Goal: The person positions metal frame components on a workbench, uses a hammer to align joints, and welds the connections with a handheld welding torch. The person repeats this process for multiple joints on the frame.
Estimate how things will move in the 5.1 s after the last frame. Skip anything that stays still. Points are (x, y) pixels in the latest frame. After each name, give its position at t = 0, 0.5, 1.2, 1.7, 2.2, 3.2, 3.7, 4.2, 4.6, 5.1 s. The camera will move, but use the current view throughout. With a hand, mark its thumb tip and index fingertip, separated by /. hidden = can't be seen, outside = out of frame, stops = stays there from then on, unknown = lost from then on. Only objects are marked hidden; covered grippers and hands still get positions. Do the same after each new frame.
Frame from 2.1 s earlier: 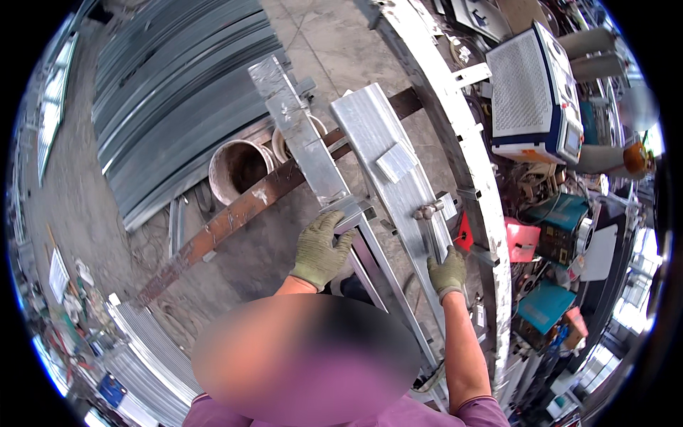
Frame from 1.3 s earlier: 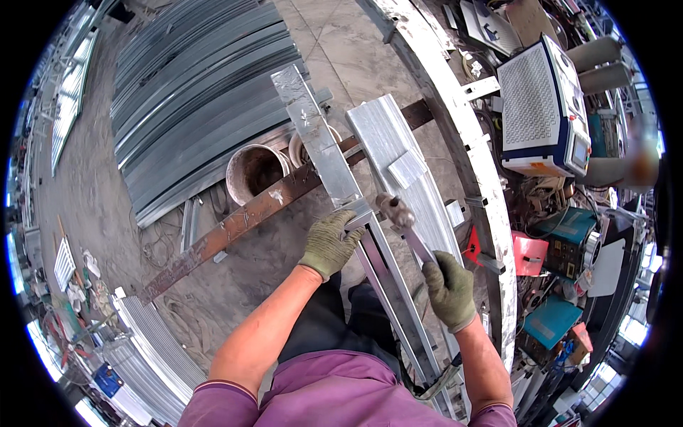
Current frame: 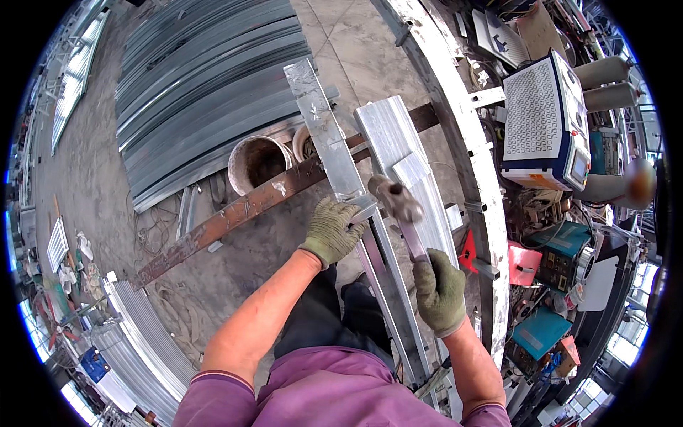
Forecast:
ball-peen hammer with metal handle: (409, 230) (426, 225) (393, 243) (393, 244) (415, 248) (423, 234) (414, 231) (410, 233) (419, 224) (413, 233)
left hand: (362, 227)/(360, 209) (365, 225)/(363, 207) (358, 219)/(355, 203) (361, 220)/(355, 203) (362, 220)/(353, 202) (385, 244)/(338, 219) (389, 240)/(355, 223) (385, 243)/(354, 208) (378, 242)/(353, 209) (389, 247)/(340, 226)
right hand: (415, 265)/(417, 259) (426, 264)/(426, 264) (384, 273)/(402, 269) (385, 273)/(404, 271) (412, 265)/(425, 269) (420, 264)/(430, 271) (418, 259)/(431, 263) stops

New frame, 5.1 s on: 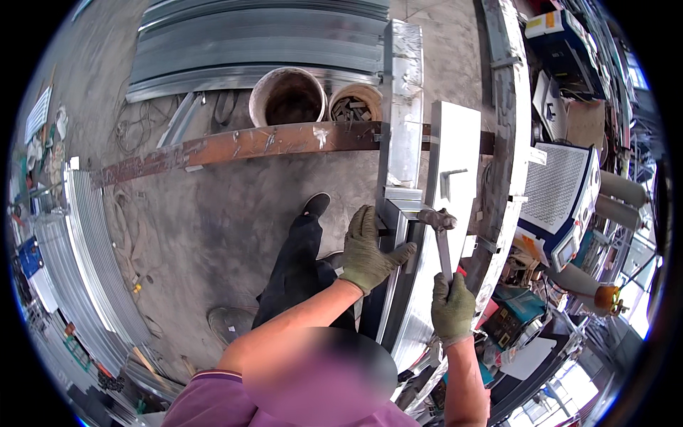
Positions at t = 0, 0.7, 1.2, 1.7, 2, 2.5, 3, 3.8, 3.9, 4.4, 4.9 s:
ball-peen hammer with metal handle: (443, 248) (448, 245) (463, 258) (435, 273) (423, 291) (413, 295) (432, 287) (459, 252) stops
left hand: (411, 251)/(368, 208) (413, 249)/(376, 202) (375, 206)/(388, 185) (373, 203)/(382, 187) (371, 202)/(384, 187) (384, 226)/(388, 202) (395, 236)/(395, 204) (409, 239)/(381, 200) (408, 248)/(376, 207) (412, 264)/(377, 221) (409, 260)/(383, 223)
right hand: (438, 277)/(446, 286) (447, 275)/(452, 285) (459, 277)/(442, 291) (429, 289)/(414, 300) (414, 303)/(401, 315) (404, 309)/(392, 318) (425, 299)/(407, 309) (448, 247)/(460, 222) (434, 235)/(434, 203) (423, 223)/(413, 203) (419, 222)/(413, 204)

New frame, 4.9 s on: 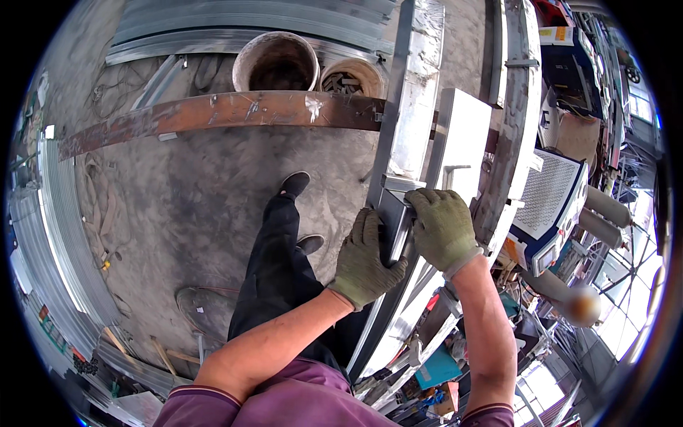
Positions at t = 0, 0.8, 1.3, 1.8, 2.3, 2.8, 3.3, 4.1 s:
left hand: (400, 258)/(375, 215) (398, 260)/(369, 200) (396, 247)/(387, 189) (388, 239)/(387, 190) (395, 221)/(392, 197) (392, 223)/(398, 200) (391, 221)/(398, 198) (390, 214)/(394, 191)
right hand: (419, 219)/(413, 198) (415, 222)/(411, 199) (414, 229)/(426, 179) (409, 247)/(428, 223) (405, 232)/(421, 212) (395, 234)/(416, 212) (395, 233)/(417, 212) (394, 227)/(413, 207)

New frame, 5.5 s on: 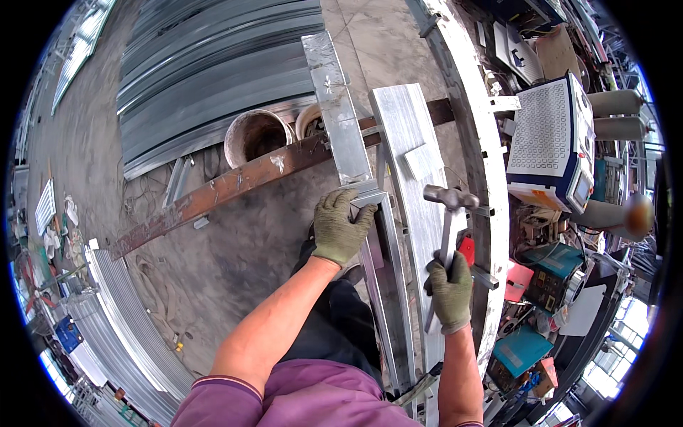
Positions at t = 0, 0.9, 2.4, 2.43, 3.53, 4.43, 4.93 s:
ball-peen hammer with metal handle: (448, 233) (404, 225) (402, 226) (401, 225) (414, 224) (408, 227) (421, 245)
left hand: (369, 208)/(357, 192) (376, 215)/(355, 188) (362, 207)/(354, 198) (362, 207)/(353, 197) (390, 233)/(351, 206) (356, 205)/(353, 200) (360, 211)/(355, 194)
right hand: (433, 261)/(434, 258) (412, 255)/(421, 242) (409, 255)/(419, 243) (408, 254)/(419, 242) (424, 256)/(429, 249) (412, 256)/(423, 247) (415, 273)/(424, 268)

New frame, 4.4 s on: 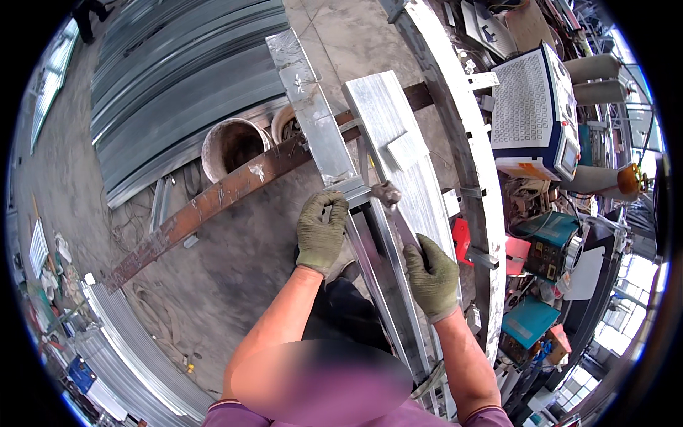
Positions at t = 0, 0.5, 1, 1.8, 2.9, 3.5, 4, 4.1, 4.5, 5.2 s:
ball-peen hammer with metal handle: (401, 222) (420, 236) (433, 220) (398, 246) stops
short metal channel end piece: (355, 195) (355, 196) (352, 197) (352, 197) (361, 196) (369, 176) (379, 189) (378, 191) (376, 195) (361, 194)
left hand: (343, 205)/(340, 199) (349, 210)/(341, 194) (347, 232)/(329, 210) (381, 231)/(340, 207) (387, 228)/(349, 210) (384, 236)/(347, 211) stops
right hand: (408, 250)/(419, 238) (414, 264)/(422, 258) (437, 239)/(448, 228) (370, 269)/(377, 259) (382, 206)/(378, 192) (380, 189)/(379, 174) (386, 198)/(380, 201) (386, 197)/(378, 202) (385, 193)/(375, 199) (376, 197)/(365, 182)

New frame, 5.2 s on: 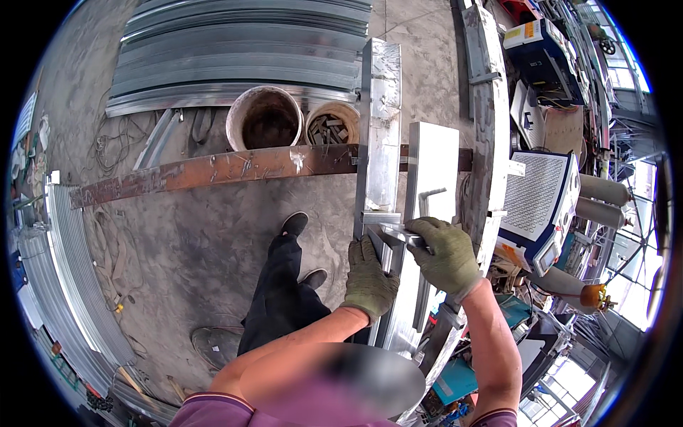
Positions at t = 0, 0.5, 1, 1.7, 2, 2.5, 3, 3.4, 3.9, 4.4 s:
ball-peen hammer with metal handle: (425, 296) (425, 296) (425, 296) (425, 296) (425, 296) (425, 296) (429, 268) (453, 263) (466, 225) (438, 260)
short metal channel end piece: (402, 235) (390, 233) (389, 232) (388, 235) stops
left hand: (391, 274)/(360, 237) (392, 269)/(369, 239) (393, 274)/(382, 242) (395, 270)/(371, 240) (394, 269)/(367, 239) (393, 267)/(385, 231) (382, 264)/(379, 232) stops
right hand: (414, 244)/(409, 226) (402, 248)/(400, 232) (402, 246)/(399, 232) (398, 248)/(399, 238) (398, 251)/(397, 239) (400, 250)/(393, 229) (412, 275)/(429, 269) (442, 268)/(444, 264) (453, 238)/(451, 222) (426, 272)/(433, 250)

